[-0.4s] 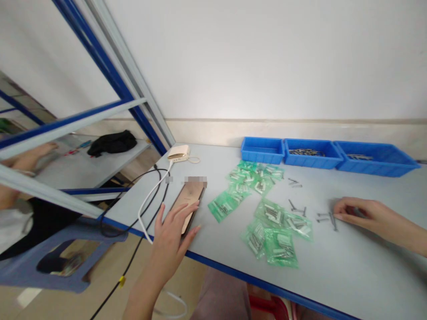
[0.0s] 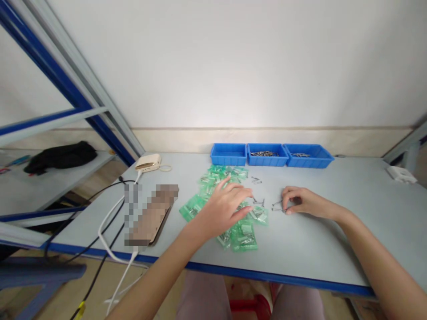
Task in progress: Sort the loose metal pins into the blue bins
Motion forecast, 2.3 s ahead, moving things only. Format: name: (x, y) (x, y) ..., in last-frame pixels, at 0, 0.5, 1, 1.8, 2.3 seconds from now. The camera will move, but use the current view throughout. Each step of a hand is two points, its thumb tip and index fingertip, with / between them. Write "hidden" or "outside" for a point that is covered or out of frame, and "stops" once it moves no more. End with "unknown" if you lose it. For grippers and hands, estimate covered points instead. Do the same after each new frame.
metal pin: (283, 206) (280, 189) (279, 189) (277, 189) (281, 185)
left hand: (252, 207)/(253, 199) (282, 194)/(279, 186) (278, 193)/(279, 188) (148, 232)/(150, 218) (175, 211)/(176, 199)
right hand: (286, 214)/(286, 212) (281, 192)/(280, 194) (279, 191)/(277, 186) (280, 189)/(273, 187) (282, 187)/(276, 183)

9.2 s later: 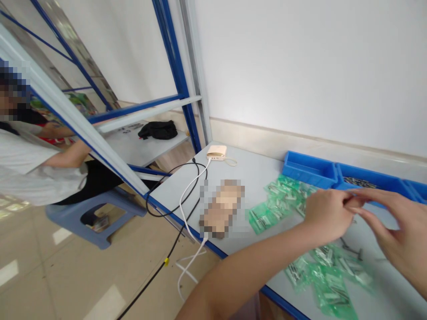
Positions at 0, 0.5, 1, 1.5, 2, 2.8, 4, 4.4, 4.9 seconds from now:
metal pin: hidden (362, 216) (370, 216) (379, 216) (375, 217) (367, 216) (378, 218) stops
left hand: (358, 196)/(353, 213) (370, 202)/(360, 216) (385, 219)/(380, 216) (381, 215)/(375, 213) (376, 213)/(369, 221) (363, 205)/(356, 212) (373, 216)/(375, 220) (379, 217)/(371, 226) (379, 216)/(375, 220)
right hand: (354, 211)/(353, 194) (371, 226)/(369, 220) (388, 223)/(380, 218) (387, 223)/(380, 216) (385, 226)/(377, 218) (374, 221)/(367, 216) (384, 221)/(377, 221) (388, 224)/(378, 214) (389, 224)/(378, 217)

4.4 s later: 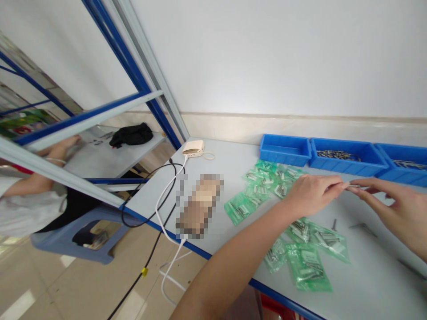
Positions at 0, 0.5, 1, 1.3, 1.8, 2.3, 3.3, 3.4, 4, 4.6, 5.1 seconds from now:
metal pin: (348, 187) (347, 187) (347, 188) (348, 187) (369, 165) (399, 163) hidden hidden hidden hidden hidden
metal pin: (356, 226) (356, 226) (356, 226) (356, 226) (356, 226) (356, 226) (356, 226) (363, 226) (334, 189) stops
left hand: (347, 188)/(342, 197) (347, 186)/(346, 191) (348, 186)/(345, 191) (349, 186)/(346, 187) (331, 185)/(316, 180) (186, 211)/(188, 190) (197, 193)/(198, 174) (197, 192)/(198, 174) (331, 195)/(324, 190) (333, 188)/(322, 187) (333, 189)/(329, 187)
right hand: (354, 194)/(350, 184) (354, 194)/(349, 187) (351, 196)/(345, 187) (353, 194)/(346, 188) (374, 170)/(372, 169) (409, 179)/(393, 174) (379, 229)/(376, 227) (382, 228)/(377, 226) (335, 192)/(328, 191) stops

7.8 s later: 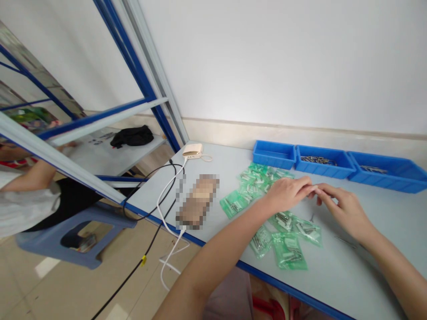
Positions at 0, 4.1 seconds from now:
left hand: (314, 189)/(311, 190) (207, 184)/(215, 180)
right hand: (315, 193)/(308, 195) (339, 223)/(339, 221)

